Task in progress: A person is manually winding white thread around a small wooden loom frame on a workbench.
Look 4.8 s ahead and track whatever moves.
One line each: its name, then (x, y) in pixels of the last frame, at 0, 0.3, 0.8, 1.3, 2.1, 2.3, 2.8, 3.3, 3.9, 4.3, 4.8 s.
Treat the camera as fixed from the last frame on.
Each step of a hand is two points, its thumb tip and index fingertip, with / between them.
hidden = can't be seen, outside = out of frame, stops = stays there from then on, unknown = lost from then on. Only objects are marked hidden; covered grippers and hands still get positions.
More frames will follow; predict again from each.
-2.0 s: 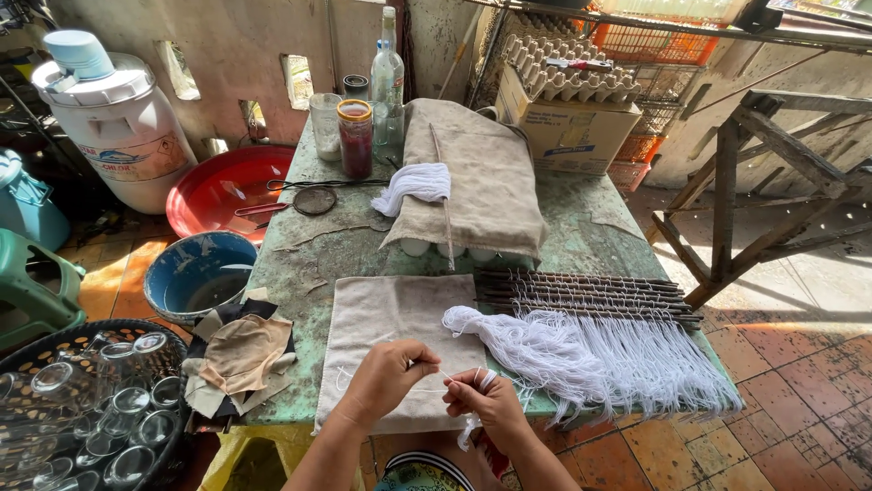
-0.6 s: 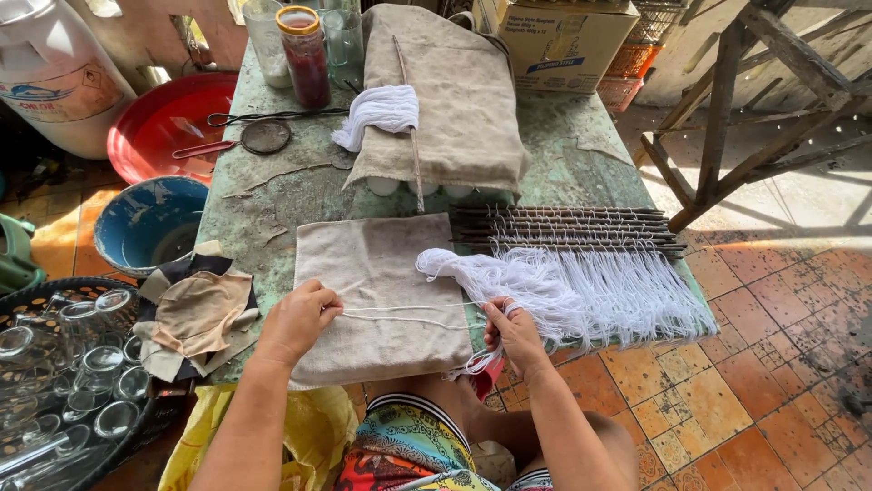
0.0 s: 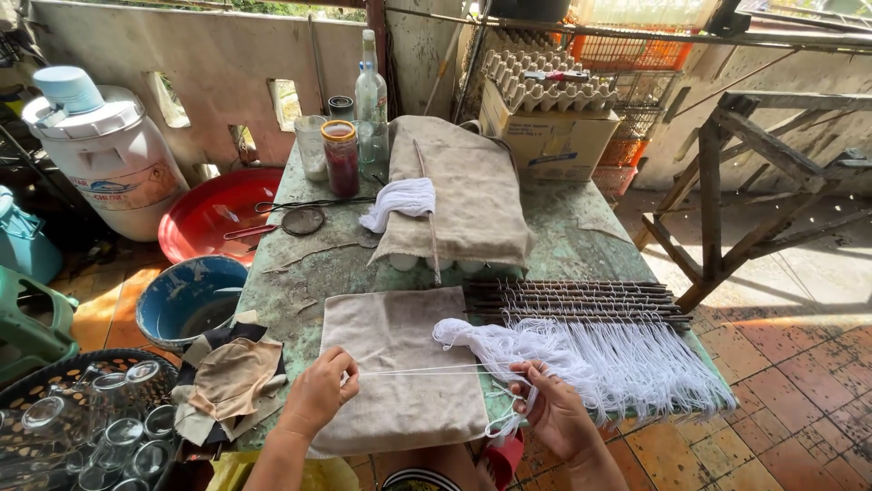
small bunch of white thread strands: (523, 396) (527, 400) (514, 418) (471, 453) (520, 422) (524, 424) (526, 418) (512, 417) (501, 427) (486, 442) (589, 357)
left hand: (353, 375)/(351, 380) (378, 384)/(373, 377) (474, 405)/(475, 401) (485, 443)/(484, 439) (481, 414)/(473, 418) (483, 411)/(476, 414) (482, 410)/(478, 412) (485, 410)/(484, 410) (482, 416)/(478, 418) (482, 414)/(485, 421) (440, 351)/(435, 347)
right hand: (534, 372)/(519, 367) (518, 381)/(516, 388) (476, 409)/(476, 403) (471, 419)/(456, 410) (487, 413)/(494, 405) (495, 420)/(488, 414) (492, 408)/(493, 411) (520, 409)/(519, 410) (491, 439)/(494, 440) (457, 475)/(469, 473) (566, 352)/(579, 312)

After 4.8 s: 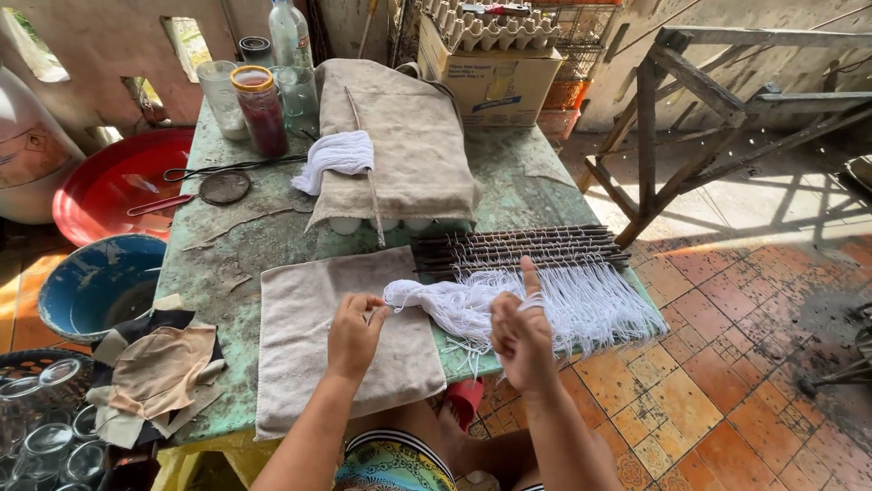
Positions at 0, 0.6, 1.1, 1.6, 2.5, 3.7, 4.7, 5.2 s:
small bunch of white thread strands: (531, 303) (446, 315) (411, 364) (456, 335) (473, 362) (515, 334) (432, 410) (456, 370)
left hand: (387, 311)/(382, 308) (226, 284)/(221, 291) unknown
right hand: (510, 300)/(522, 260) (426, 316)/(435, 284) (377, 384)/(368, 363) (434, 331)/(434, 337) (465, 325)/(466, 331) (484, 329)/(495, 302) (440, 364)/(419, 369) (436, 364)/(435, 362)

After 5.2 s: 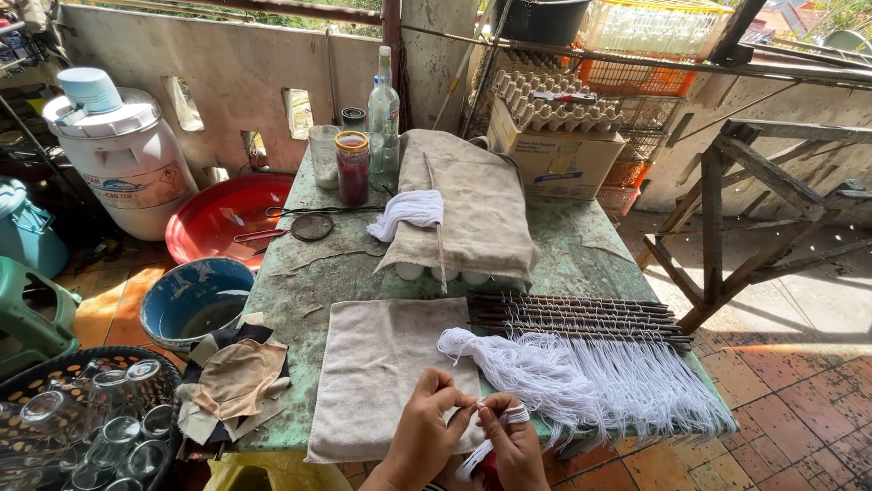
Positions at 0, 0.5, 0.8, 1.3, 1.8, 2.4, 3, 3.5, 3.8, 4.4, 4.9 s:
small bunch of white thread strands: (504, 421) (514, 421) (521, 418) (500, 428) (574, 418) (498, 372) (463, 393) (499, 411) (516, 438) (533, 423) (528, 421)
left hand: (474, 406)/(471, 403) (486, 411)/(479, 412) (488, 410)/(478, 416) (484, 412)/(487, 410) (452, 386)/(459, 381) (443, 342)/(438, 345) (380, 378)/(376, 377) (430, 434)/(423, 437) (345, 384)/(343, 395) (377, 401)/(369, 402) (443, 385)/(436, 385)
right hand: (484, 413)/(483, 412) (486, 413)/(490, 408) (488, 410)/(487, 411) (510, 423)/(515, 437) (620, 389)/(611, 368) (477, 363)/(498, 338) (427, 410)/(435, 363) (487, 395)/(481, 403) (534, 404)/(526, 407) (511, 410)/(508, 412) (502, 412)/(497, 412)

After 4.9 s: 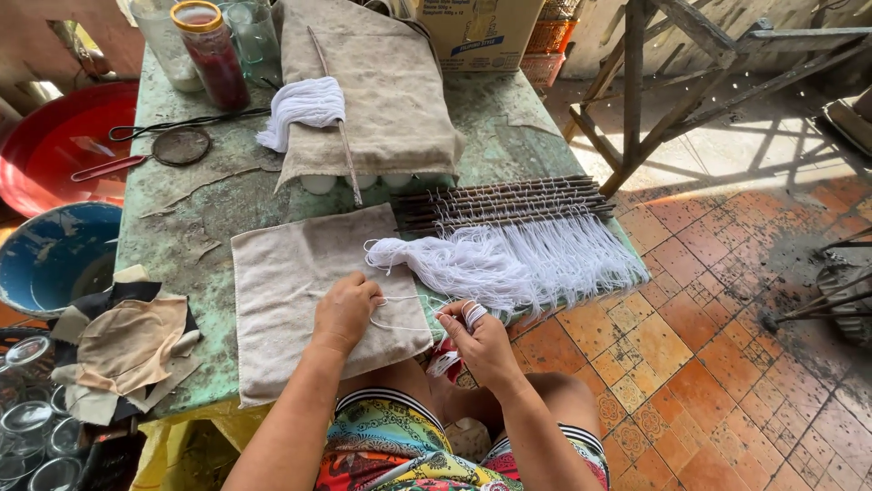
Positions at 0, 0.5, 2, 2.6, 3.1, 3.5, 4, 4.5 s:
small bunch of white thread strands: (470, 319) (499, 330) (431, 345) (436, 342) (458, 321) (430, 353) (435, 282) (419, 297)
left hand: (381, 301)/(374, 302) (316, 287)/(312, 286) (396, 329)/(396, 325) (409, 334)/(411, 338) (410, 333)/(412, 329) (415, 333)/(419, 327) (368, 247)/(362, 252) (180, 280)/(177, 282)
right hand: (442, 319)/(438, 320) (508, 295)/(507, 294) (406, 336)/(407, 336) (413, 328)/(421, 326) (448, 313)/(441, 324) (414, 377)/(417, 376) (418, 271)/(420, 250) (381, 309)/(383, 278)

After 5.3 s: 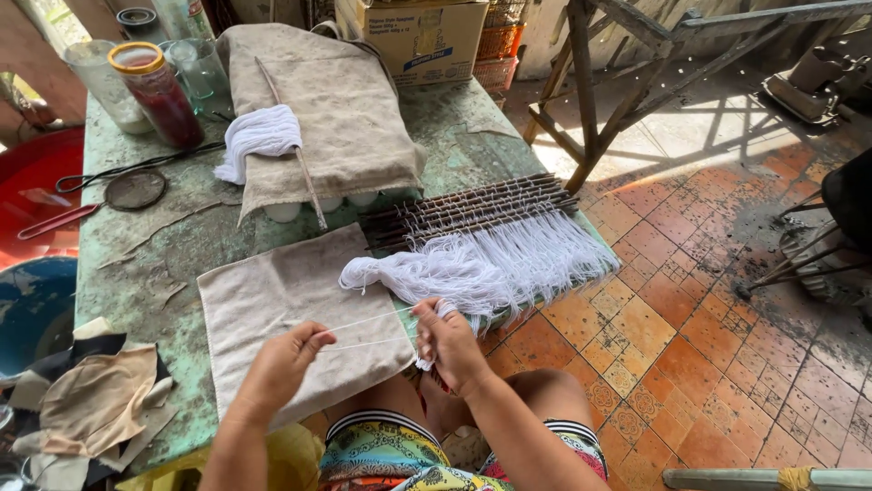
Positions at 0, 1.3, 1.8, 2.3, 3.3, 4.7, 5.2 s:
small bunch of white thread strands: (436, 334) (462, 345) (425, 347) (450, 344) (465, 340) (471, 335) (503, 294)
left hand: (328, 338)/(337, 343) (290, 319)/(289, 328) (390, 339)/(394, 313) (408, 346)/(404, 346) (411, 342)/(410, 336) (434, 363)/(425, 369) (358, 327)/(358, 330)
right hand: (417, 310)/(419, 317) (473, 303)/(467, 306) (400, 348)/(395, 346) (412, 348)/(411, 346) (430, 338)/(433, 329) (490, 324)/(464, 270) (462, 273)/(468, 255)

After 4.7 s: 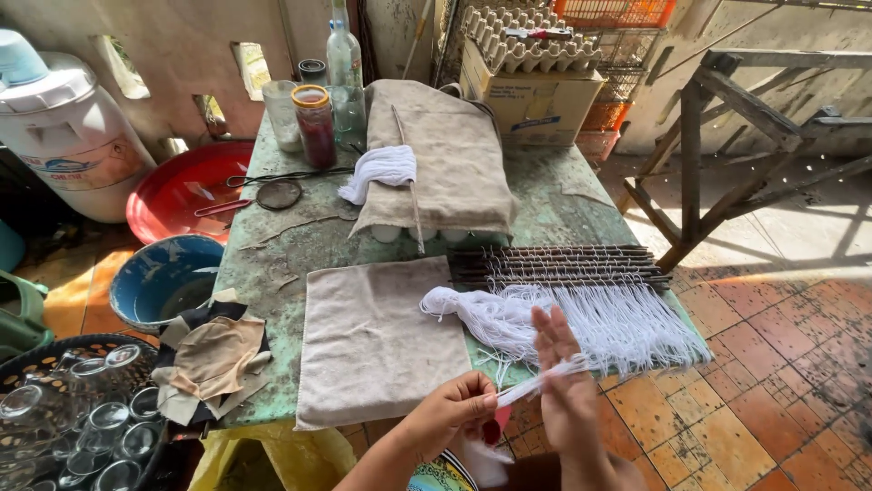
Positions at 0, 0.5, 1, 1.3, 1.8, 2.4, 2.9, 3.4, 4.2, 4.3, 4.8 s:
small bunch of white thread strands: (542, 381) (578, 351) (470, 331) (466, 331) (515, 359) (460, 381) (459, 394) (458, 391) (448, 397) (448, 394) (699, 376)
left hand: (498, 400)/(489, 404) (431, 350)/(430, 353) (435, 320)/(429, 315) (404, 301)/(402, 305) (310, 326)/(316, 326) (425, 357)/(430, 363) (429, 359)/(433, 358) (427, 359)/(432, 355) (442, 364)/(440, 362) (436, 361)/(434, 362) (241, 285)/(241, 286)
right hand: (566, 371)/(548, 316) (541, 321)/(550, 306) (435, 344)/(465, 294) (435, 348)/(460, 295) (485, 340)/(485, 327) (427, 374)/(429, 362) (438, 365)/(437, 371) (439, 364)/(440, 368) (449, 355)/(445, 359) (453, 355)/(449, 359) (755, 353)/(754, 361)

